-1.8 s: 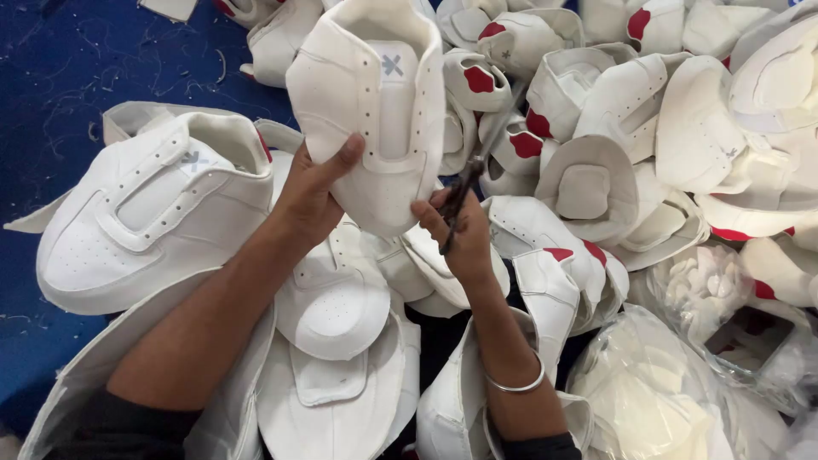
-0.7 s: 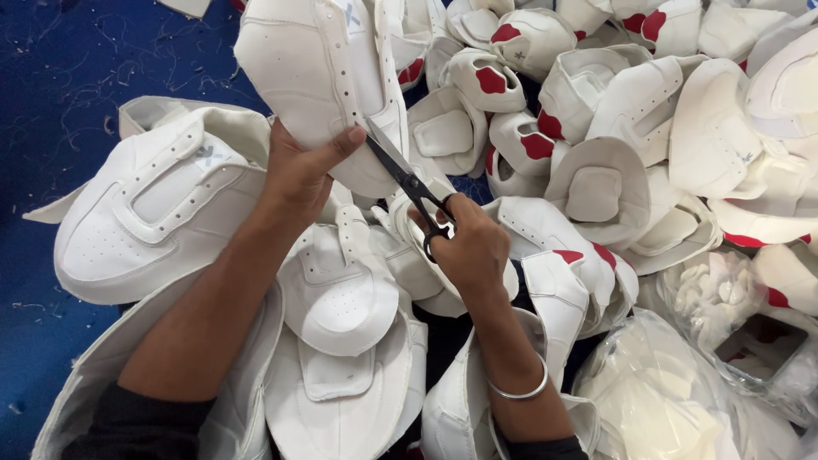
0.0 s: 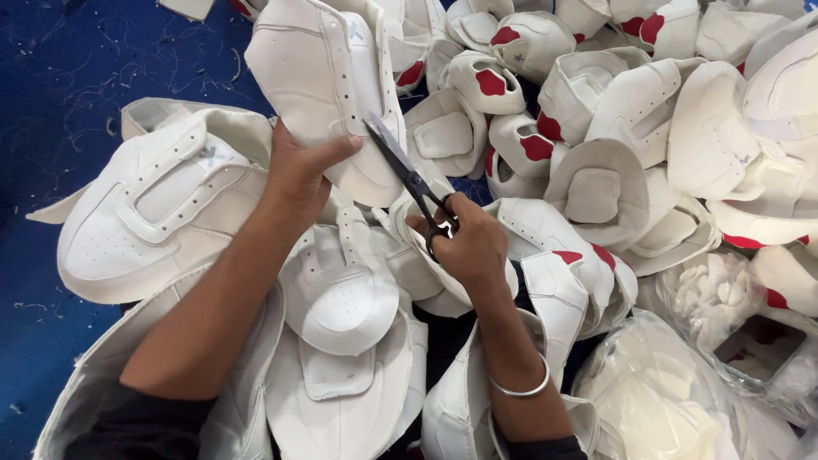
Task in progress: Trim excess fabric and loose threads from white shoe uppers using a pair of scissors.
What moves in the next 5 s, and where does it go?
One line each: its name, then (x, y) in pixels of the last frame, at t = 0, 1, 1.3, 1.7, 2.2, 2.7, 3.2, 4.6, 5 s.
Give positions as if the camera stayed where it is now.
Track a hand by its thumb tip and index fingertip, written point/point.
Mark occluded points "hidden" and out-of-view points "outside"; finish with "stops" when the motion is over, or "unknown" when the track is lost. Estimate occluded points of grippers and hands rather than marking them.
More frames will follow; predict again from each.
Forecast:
black scissors: (413, 181) (433, 187) (442, 175) (440, 173) (444, 162) (503, 165) (532, 185) (399, 180) (400, 179)
white shoe upper: (332, 89) (331, 94) (330, 86) (335, 92) (350, 103) (352, 99) (464, 141) (345, 75) (341, 76)
left hand: (356, 144)/(332, 95) (345, 146)/(337, 94) (305, 139)/(322, 108) (305, 150)/(328, 108) (312, 157)/(339, 110) (362, 155)/(350, 118) (421, 218)/(417, 225) (313, 100)/(312, 104) (310, 100)/(301, 108)
right hand: (407, 220)/(447, 224) (416, 218)/(433, 228) (425, 217)/(437, 219) (416, 215)/(443, 217) (424, 208)/(441, 215) (455, 217)/(458, 206) (466, 212)/(455, 204) (406, 220)/(429, 213) (396, 224)/(426, 230)

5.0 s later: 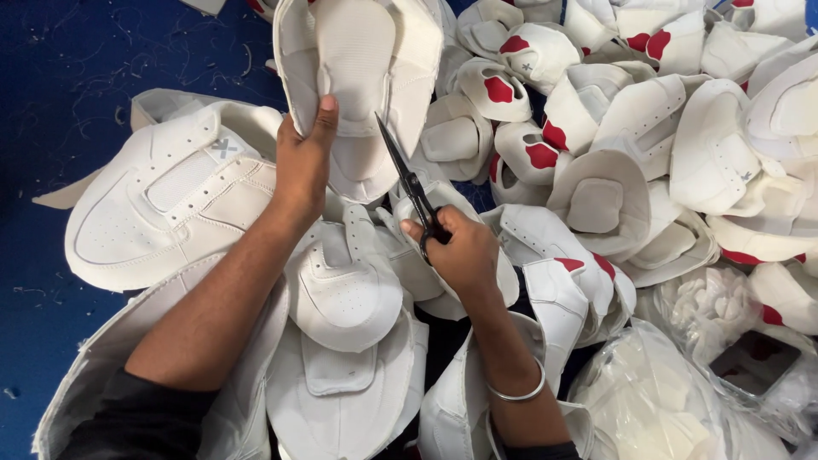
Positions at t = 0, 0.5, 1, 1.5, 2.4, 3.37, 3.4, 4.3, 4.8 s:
black scissors: (410, 183) (400, 189) (401, 187) (399, 189) (456, 199) (666, 243) (672, 248) (472, 173) (410, 214)
white shoe upper: (358, 79) (371, 90) (374, 94) (366, 92) (375, 97) outside outside outside outside
left hand: (328, 101)/(315, 109) (336, 103)/(332, 118) (336, 108)/(342, 124) (331, 103)/(332, 120) (339, 107)/(327, 112) (317, 112)/(359, 147) (321, 114)/(361, 149) (397, 186)/(396, 185) (386, 168)/(382, 167)
right hand: (405, 226)/(433, 234) (396, 232)/(435, 228) (397, 231)/(437, 227) (397, 232)/(436, 228) (430, 207)/(449, 224) (630, 217)/(628, 189) (654, 220)/(654, 184) (458, 216)/(464, 216) (416, 283)/(440, 254)

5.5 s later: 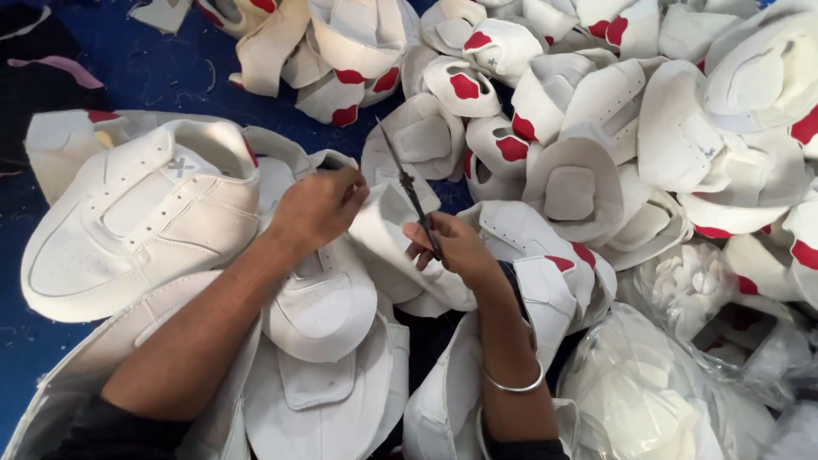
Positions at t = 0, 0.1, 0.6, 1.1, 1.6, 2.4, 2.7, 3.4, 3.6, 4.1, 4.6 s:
black scissors: (408, 183) (424, 176) (487, 171) (487, 158) (473, 164) (483, 189) (478, 194) (493, 195) (496, 175) (460, 133) (366, 203)
white shoe upper: hidden hidden hidden hidden hidden hidden hidden (378, 99) (391, 120) (315, 43) (327, 89)
left hand: (363, 193)/(359, 189) (368, 204)/(359, 197) (366, 150)/(356, 137) (353, 179)/(377, 156) (354, 172)/(365, 173) unknown
right hand: (406, 230)/(415, 238) (416, 220)/(418, 235) (471, 190)/(457, 205) (468, 186)/(448, 209) (457, 188)/(442, 207) (465, 200)/(452, 211) (460, 200)/(451, 211) (471, 202)/(461, 201) (462, 199)/(452, 205) (430, 182)/(429, 192) (382, 243)/(390, 245)

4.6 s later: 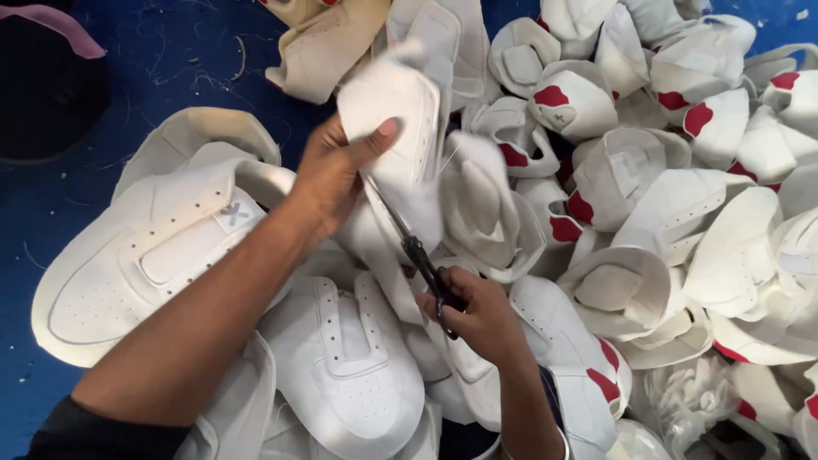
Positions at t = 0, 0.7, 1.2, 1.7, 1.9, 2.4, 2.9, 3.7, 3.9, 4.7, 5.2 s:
black scissors: (414, 249) (488, 192) (459, 223) (457, 222) (448, 235) (541, 209) (545, 212) (465, 211) (467, 212) (492, 219) (576, 218)
white shoe upper: (391, 128) (358, 112) (366, 133) (382, 145) (394, 154) (423, 167) (452, 180) (421, 124) (418, 124) (424, 131) (505, 183)
left hand: (389, 127)/(392, 111) (282, 71)/(314, 76) (293, 72)/(342, 72) (313, 80)/(361, 85) (331, 77)/(366, 87) (366, 105)/(389, 99) (440, 223)/(428, 181) (414, 160)/(412, 129) (413, 159)/(407, 126) (416, 164)/(412, 129) (478, 285)/(493, 263)
right hand: (428, 301)/(435, 299) (480, 242)/(474, 255) (459, 279)/(499, 268) (439, 280)/(488, 254) (450, 278)/(480, 276) (512, 254)/(491, 256) (489, 241)/(508, 235) (459, 262)/(489, 261) (463, 258)/(492, 257) (465, 268)/(499, 270) (510, 258)/(503, 239)

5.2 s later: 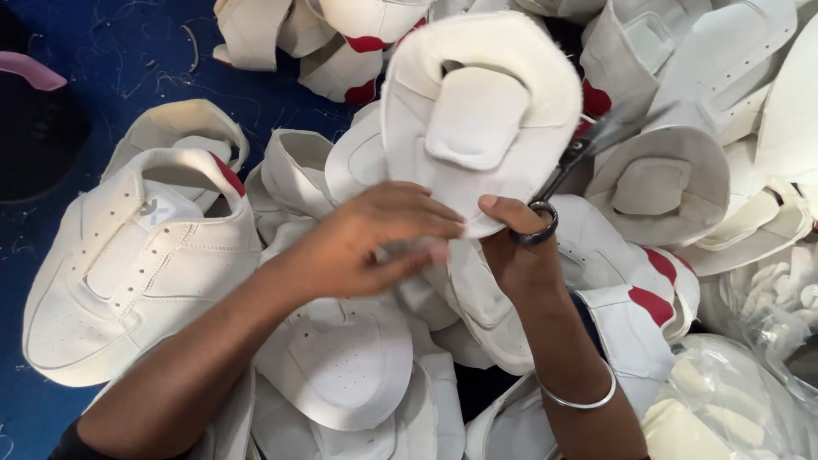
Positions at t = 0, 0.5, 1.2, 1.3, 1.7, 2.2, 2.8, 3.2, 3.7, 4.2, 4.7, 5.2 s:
black scissors: (573, 153) (564, 152) (411, 177) (411, 177) (416, 176) (421, 179) (431, 188) (458, 165) (455, 165) (461, 162) (545, 135) (627, 144)
white shoe upper: (478, 121) (447, 113) (354, 75) (366, 77) (370, 81) (378, 89) (376, 92) (364, 95) (369, 115) (398, 80) (417, 86) (440, 84)
left hand: (440, 261)/(460, 229) (393, 161)/(395, 144) (303, 97)/(314, 81) (313, 100)/(324, 90) (319, 103)/(329, 90) (307, 91)/(316, 70) (314, 115)/(336, 95) (338, 118)/(353, 107) (362, 140)/(342, 109) (382, 153)/(354, 152) (391, 163)/(358, 155) (391, 179)/(360, 172)
right hand: (492, 214)/(485, 191) (453, 223)/(455, 184) (413, 241)/(452, 224) (412, 239)/(453, 224) (421, 230)/(455, 220) (410, 249)/(460, 232) (413, 239)/(461, 240) (425, 224)/(474, 217) (434, 208)/(491, 206) (444, 197)/(502, 211) (468, 192)/(487, 203) (494, 187)/(516, 184)

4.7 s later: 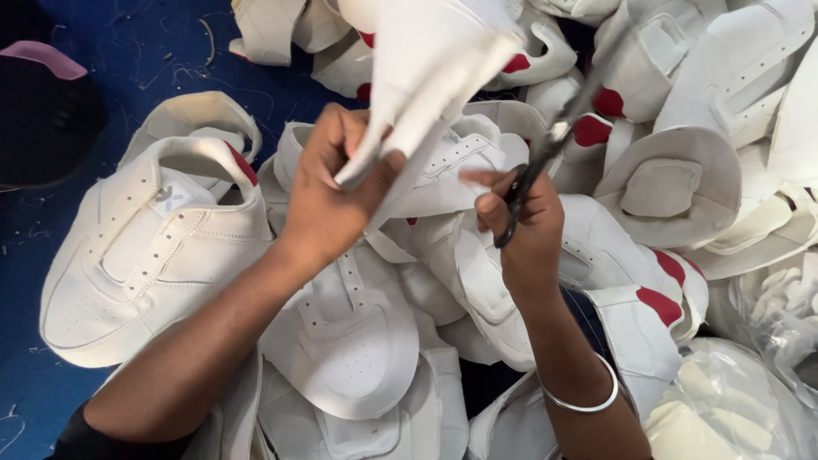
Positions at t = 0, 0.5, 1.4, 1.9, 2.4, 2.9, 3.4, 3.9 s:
black scissors: (556, 134) (640, 145) (586, 110) (632, 142) (711, 128) (699, 119) (653, 135) (539, 147)
white shoe upper: (428, 83) (451, 82) (386, 75) (463, 102) (508, 118) hidden hidden hidden
white shoe upper: (454, 164) (454, 164) (454, 164) (423, 172) (399, 178) (357, 23) (475, 85) (415, 108)
left hand: (400, 161)/(367, 152) (400, 176)/(368, 169) (340, 110)/(340, 82) (401, 199)/(384, 91) (394, 229)/(399, 165) (294, 74)/(313, 72) (415, 195)/(410, 149) (386, 150)/(383, 133)
right hand: (477, 190)/(496, 203) (503, 186)/(525, 184) (575, 176)/(515, 185) (509, 186)/(520, 175) (661, 167)/(667, 149) (612, 147)/(590, 145) (525, 160)/(549, 159) (496, 176)/(501, 178)

